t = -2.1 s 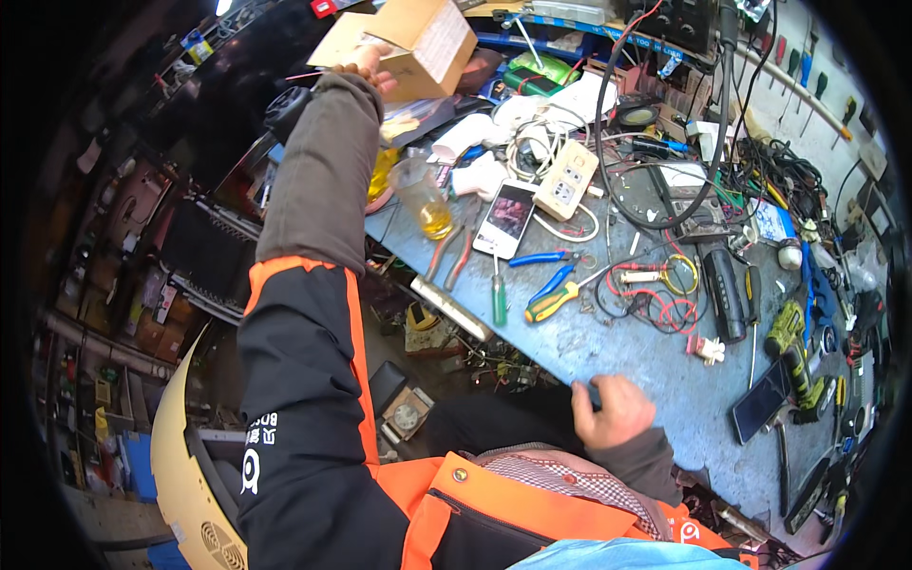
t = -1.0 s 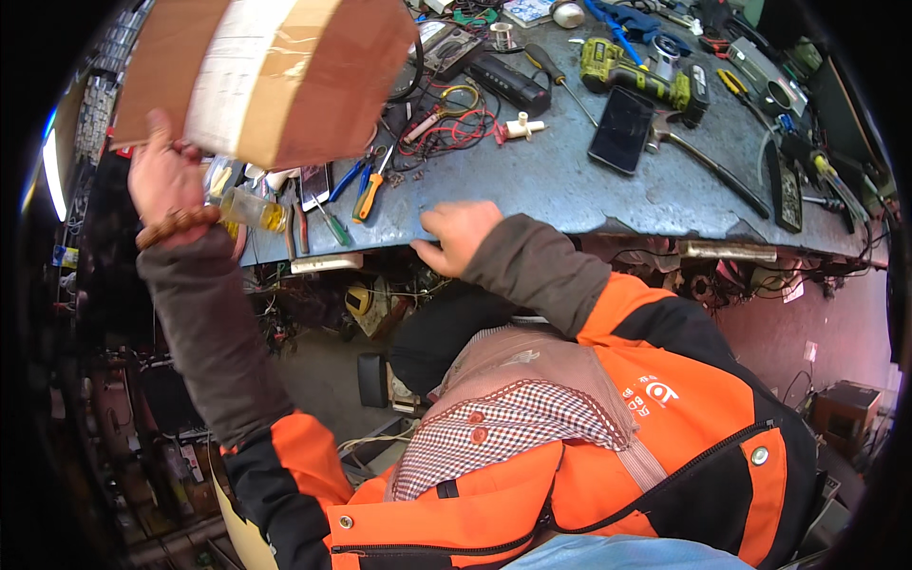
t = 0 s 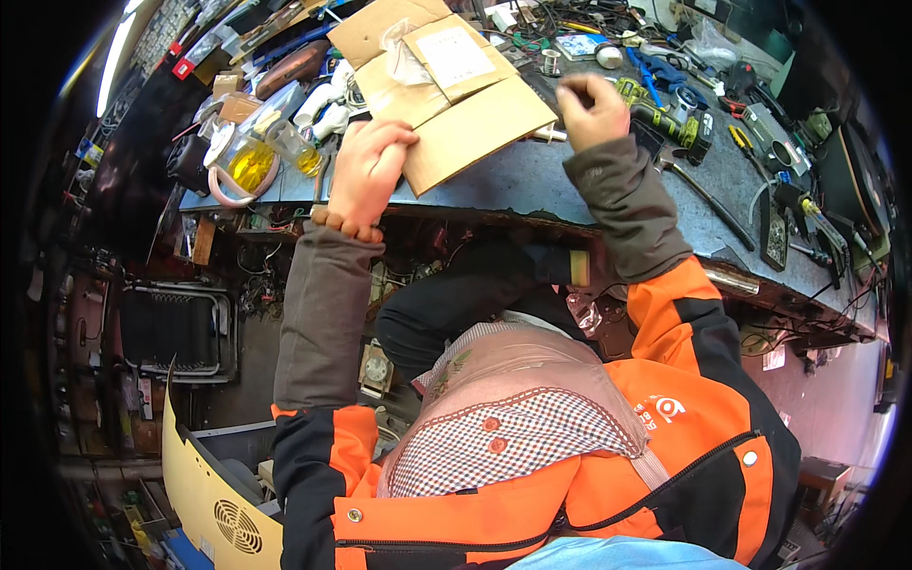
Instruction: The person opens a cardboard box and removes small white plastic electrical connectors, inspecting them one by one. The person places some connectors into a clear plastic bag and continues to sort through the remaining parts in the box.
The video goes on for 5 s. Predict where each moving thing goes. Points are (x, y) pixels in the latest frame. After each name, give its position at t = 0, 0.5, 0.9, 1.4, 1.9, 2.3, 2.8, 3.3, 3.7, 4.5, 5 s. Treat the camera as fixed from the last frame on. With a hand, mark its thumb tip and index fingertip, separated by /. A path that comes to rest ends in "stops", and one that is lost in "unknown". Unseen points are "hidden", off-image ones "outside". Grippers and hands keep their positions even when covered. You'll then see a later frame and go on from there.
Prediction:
cardboard box: (439, 97) (432, 90) (461, 97) (463, 101) (459, 91) (438, 66) (447, 99) (447, 99) (447, 99) (447, 99) (448, 86)
clear plastic bag of small parts: (403, 57) (403, 57) (403, 57) (461, 51) (535, 22) (590, 65) (558, 106) (559, 117) (555, 127) (546, 126) (558, 107)
left hand: (401, 147)/(409, 138) (470, 156)/(468, 127) (460, 160)/(463, 131) (439, 146)/(461, 129) (459, 171)/(469, 125) (438, 125)/(438, 70) (505, 198)/(482, 168) (523, 184)/(504, 161) (520, 189)/(498, 161) (499, 182)/(480, 158) (433, 56)/(421, 50)
right hand: (560, 90)/(563, 83) (472, 94)/(468, 56) (557, 48)/(530, 14) (484, 52)/(491, 42) outside (631, 28)/(600, 16) (587, 70)/(558, 66) (625, 67)/(595, 42) (601, 92)/(587, 65) (600, 94)/(584, 93) (603, 124)/(580, 113)

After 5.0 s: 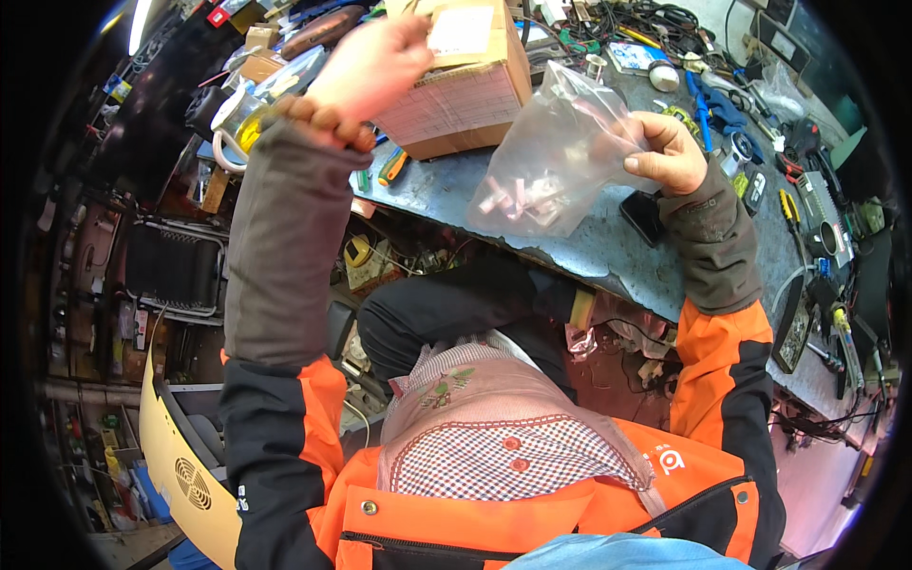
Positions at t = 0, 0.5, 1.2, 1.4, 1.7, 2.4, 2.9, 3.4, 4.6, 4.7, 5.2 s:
cardboard box: (456, 85) (472, 88) (463, 93) (466, 101) (493, 112) (475, 122) (480, 112) (479, 111) (477, 123) stops
clear plastic bag of small parts: (553, 157) (565, 165) (542, 178) (550, 178) (562, 158) (545, 175) stops
white valve with black knob and black cap: hidden hidden hidden hidden (437, 83) (435, 74) (430, 77) (428, 69) (483, 126) stops
white valve with blue stem: hidden hidden (473, 109) (473, 109) (473, 109) (473, 109) (473, 109) (473, 109) (449, 103) (449, 103) (446, 116)
left hand: (436, 50)/(427, 39) (491, 147)/(494, 71) (507, 185)/(543, 146) (504, 180)/(545, 140) (500, 184)/(540, 153) (415, 130)/(438, 106) (423, 114)/(410, 62) (425, 109)/(398, 65) (425, 86)/(426, 70) (422, 80)/(428, 64) (428, 98)/(433, 87)
right hand: (631, 166)/(607, 145) (613, 154)/(590, 99) (554, 189)/(525, 146) (566, 183)/(541, 131) (568, 177)/(573, 105) (552, 197)/(548, 151) (551, 193)/(546, 149) (551, 194)/(547, 150) (552, 195)/(537, 156) (551, 194)/(543, 158) (549, 196)/(550, 155)

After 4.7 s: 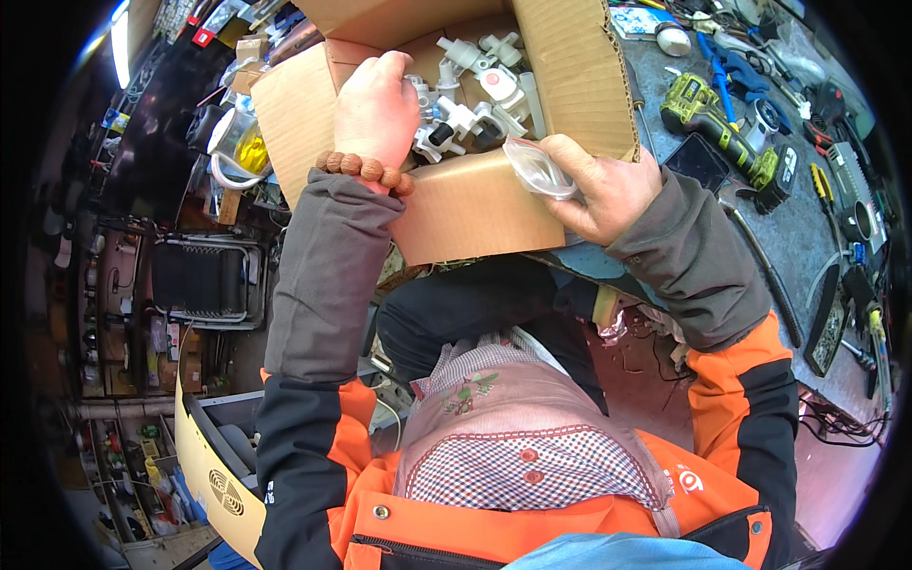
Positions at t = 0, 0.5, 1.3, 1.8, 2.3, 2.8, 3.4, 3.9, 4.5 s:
cardboard box: (463, 114) (462, 116) (452, 111) (461, 110) (460, 111) (461, 111) (458, 112) (446, 95) (422, 95)
clear plastic bag of small parts: (540, 168) (544, 166) (544, 164) (542, 166) (545, 165) (545, 165) (545, 166) (576, 150) (586, 184)
white valve with red dot and mounting plate: (499, 84) (499, 84) (499, 84) (475, 60) (434, 55) (432, 62) (422, 56) (495, 98) (532, 121)
left hand: (398, 75)/(402, 57) (413, 92)/(419, 78) (421, 74)/(415, 34) (465, 78)/(464, 47) (448, 55)/(434, 41) (416, 43)/(419, 38) (436, 69)/(406, 45) (495, 124)/(474, 72) (515, 142)/(514, 94)
right hand: (552, 190)/(537, 150) (552, 192)/(547, 145) (552, 191)/(547, 143) (554, 192)/(545, 143) (555, 191)/(548, 142) (553, 190)/(547, 143) (554, 184)/(533, 139) (549, 157)/(549, 121) (560, 141)/(536, 111)

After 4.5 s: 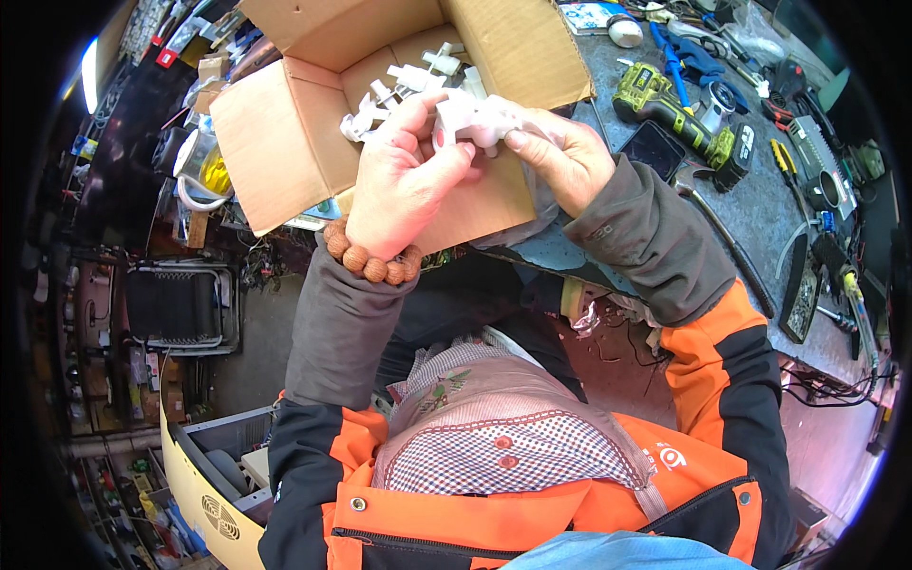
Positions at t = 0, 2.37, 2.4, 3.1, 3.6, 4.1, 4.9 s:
clear plastic bag of small parts: (539, 178) (517, 213) (517, 213) (537, 179) (536, 181) (535, 184) (526, 199)
white valve with red dot and mounting plate: (477, 121) (498, 133) (498, 133) (488, 125) (488, 118) (493, 119) (500, 114)
left hand: (465, 144)/(464, 97) (470, 142)/(480, 105) (471, 142)/(480, 105) (468, 139)/(461, 107) (477, 135)/(462, 106) (471, 138)/(464, 100) (511, 168)/(488, 103)
right hand: (510, 139)/(486, 112) (524, 166)/(489, 126) (524, 166)/(490, 127) (515, 142)/(524, 126) (513, 160)/(516, 122) (514, 154)/(490, 124) (504, 158)/(490, 131)

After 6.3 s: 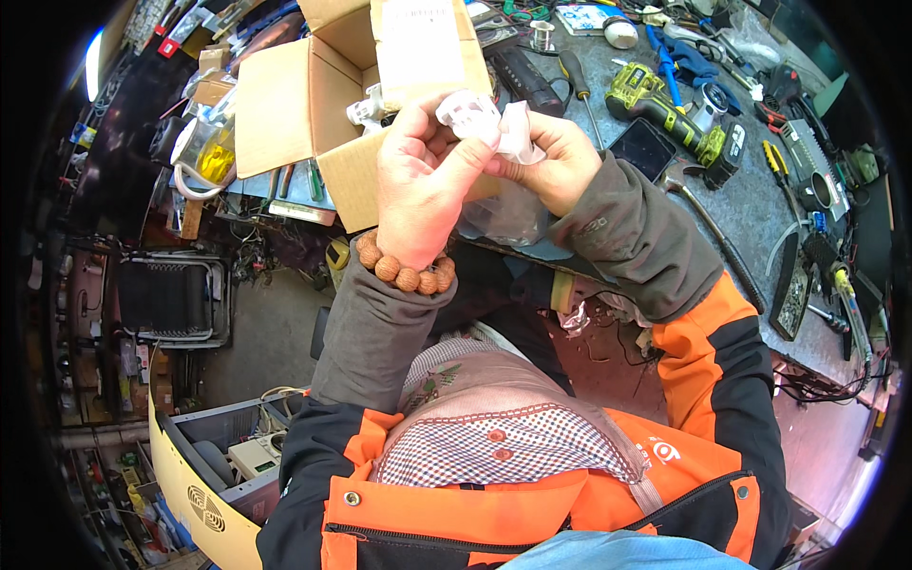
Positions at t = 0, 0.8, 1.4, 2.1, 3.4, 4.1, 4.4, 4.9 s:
cardboard box: (370, 93) (372, 86) (379, 96) (381, 95) (388, 103) (405, 111) stops
clear plastic bag of small parts: (510, 197) (513, 190) (513, 191) (513, 194) (513, 182) (510, 160) (504, 167) (509, 170)
white valve with red dot and mounting plate: (470, 117) (398, 107) (335, 95) (319, 99) (318, 111) (380, 48) hidden hidden
left hand: (489, 134)/(466, 94) (418, 100)/(399, 78) (302, 98)/(328, 76) (324, 70)/(326, 66) (355, 78)/(351, 70) (404, 57)/(389, 43) (457, 74)/(428, 73) (419, 56)/(412, 50)
right hand: (483, 166)/(469, 136) (486, 177)/(490, 143) (489, 174)/(492, 137) (488, 174)/(489, 137) (485, 171)/(502, 81) (490, 180)/(486, 126) (487, 182)/(479, 127) (498, 183)/(483, 132)

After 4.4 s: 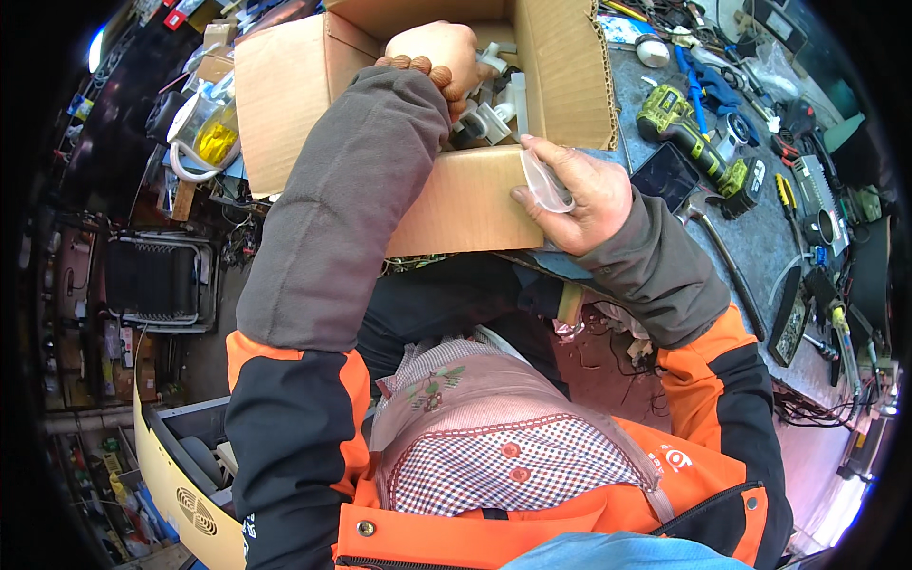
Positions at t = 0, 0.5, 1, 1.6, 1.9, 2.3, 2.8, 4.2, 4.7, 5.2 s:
cardboard box: (449, 107) (442, 111) (445, 110) (432, 91) (420, 88) (410, 84) stops
clear plastic bag of small parts: (546, 182) (548, 185) (548, 184) (539, 178) (542, 171) (555, 175) (559, 194) (551, 198) (565, 180) (565, 184)
white valve with dark lever handle: hidden hidden hidden (415, 14) (411, 42) (485, 100) (541, 120) (509, 145) (493, 135) (530, 145)
left hand: (492, 74)/(459, 68) (456, 50)/(447, 42) (456, 64)/(450, 49) (396, 18)/(411, 16) (383, 46)/(418, 44) (467, 106)/(486, 101) (519, 144)/(505, 108) (529, 161)/(517, 118) (487, 147)/(505, 116) (504, 158)/(518, 128)
right hand: (524, 195)/(526, 138) (534, 196)/(526, 142) (535, 193)/(526, 140) (530, 188)/(522, 135) (526, 188)/(521, 132) (526, 170)/(534, 118) (550, 146)/(533, 121) (538, 179)/(527, 150) (566, 126)/(553, 111) (564, 134)/(549, 106)

